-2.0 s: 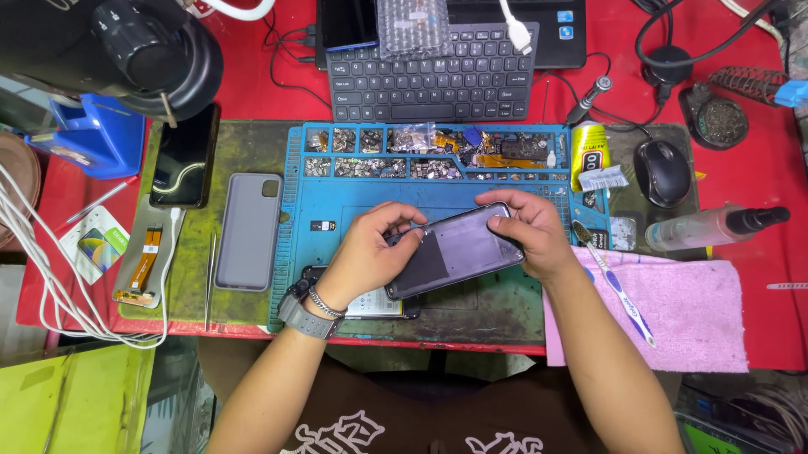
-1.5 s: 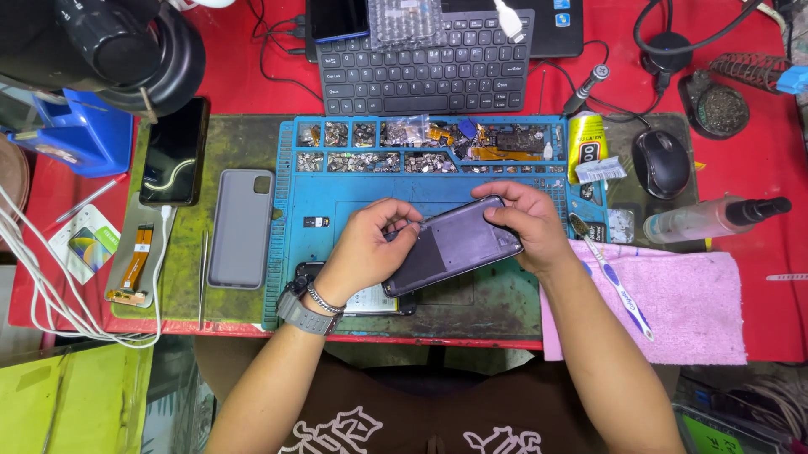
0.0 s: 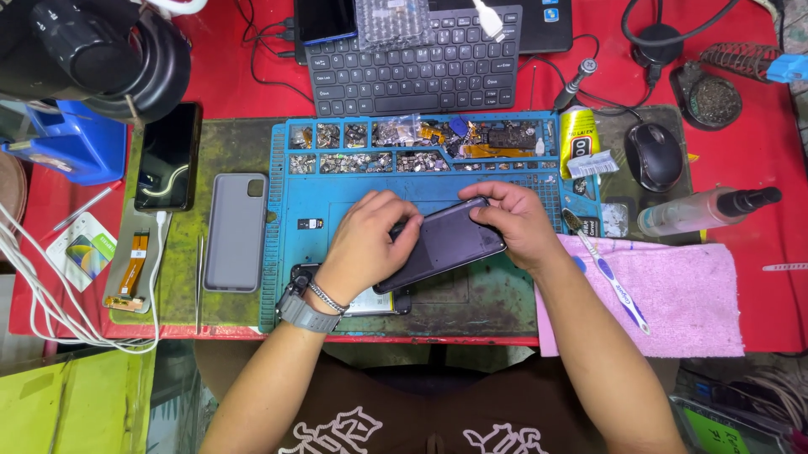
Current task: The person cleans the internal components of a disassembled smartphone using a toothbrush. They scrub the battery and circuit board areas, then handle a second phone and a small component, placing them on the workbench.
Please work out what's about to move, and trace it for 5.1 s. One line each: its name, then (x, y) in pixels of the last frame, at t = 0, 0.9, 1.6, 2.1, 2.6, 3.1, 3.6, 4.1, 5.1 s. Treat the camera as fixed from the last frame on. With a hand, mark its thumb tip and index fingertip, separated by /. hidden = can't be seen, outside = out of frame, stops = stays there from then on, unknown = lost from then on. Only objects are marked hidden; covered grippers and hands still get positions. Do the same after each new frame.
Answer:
dark phone back cover: (437, 245) (444, 221) (448, 231) stops
tiny metallic phone component: hidden (370, 206) (402, 266) (436, 253) (451, 242) (448, 236) (447, 236) (448, 237) (454, 239)
left hand: (415, 220)/(416, 220) (364, 211)/(371, 207) (398, 272)/(398, 259) (426, 254)/(433, 245) (441, 243)/(452, 235) (440, 236)/(439, 224) (442, 238)/(439, 225) (444, 240)/(441, 226) (432, 243)/(438, 232)
right hand: (475, 213)/(466, 193) (491, 199)/(480, 180) (489, 201)/(487, 192) (449, 239)/(450, 232) (450, 240)/(454, 244) (454, 237)/(456, 242) (453, 239)/(453, 238) (454, 239)/(455, 238) (461, 236)/(458, 235)

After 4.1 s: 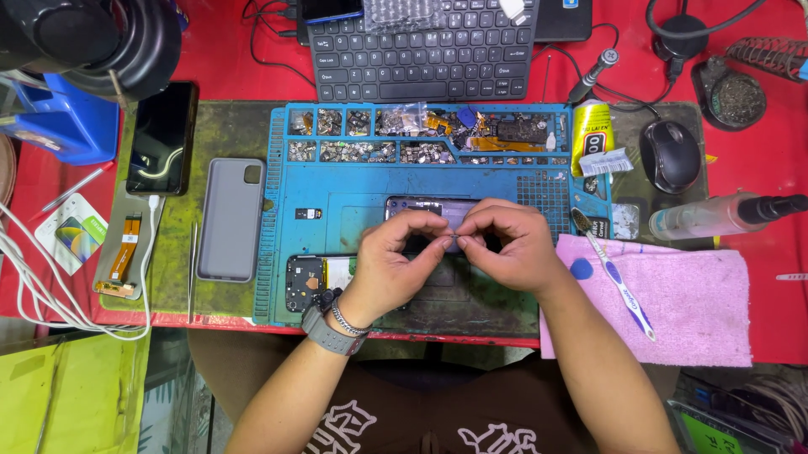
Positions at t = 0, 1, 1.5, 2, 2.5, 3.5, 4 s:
tiny metallic phone component: (453, 235) (458, 237) (470, 207) (464, 210) (469, 202) (461, 219) (462, 220)
left hand: (449, 238)/(447, 223) (436, 241)/(442, 229) (416, 234)/(427, 227) (429, 247)/(421, 248) (417, 221)/(431, 198) (422, 202)/(422, 201) (422, 202)/(422, 200)
right hand: (458, 237)/(460, 236) (466, 234)/(463, 233) (477, 206)/(475, 203) (471, 212)/(472, 210) (477, 207)/(477, 205) (468, 225)/(468, 222) (469, 226)/(469, 223)

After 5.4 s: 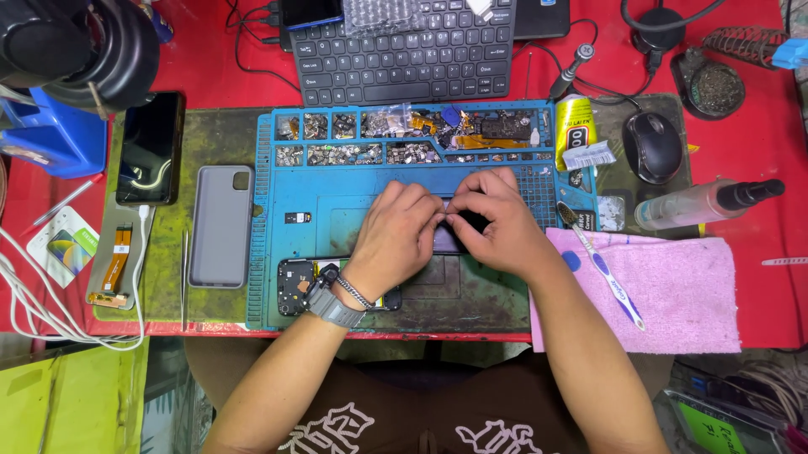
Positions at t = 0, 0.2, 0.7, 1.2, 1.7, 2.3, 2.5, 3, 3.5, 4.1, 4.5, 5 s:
tiny metallic phone component: (444, 213) (445, 214) (443, 213) (445, 213) (446, 214) (445, 221) (445, 223) (445, 221) (429, 207) stops
left hand: (439, 215)/(441, 214) (438, 218)/(442, 217) (436, 219)/(439, 212) (437, 218)/(439, 214) (436, 220)/(439, 214) (438, 224)/(441, 221) (437, 226)/(441, 223) (435, 227)/(441, 223) (427, 226)/(429, 223) stops

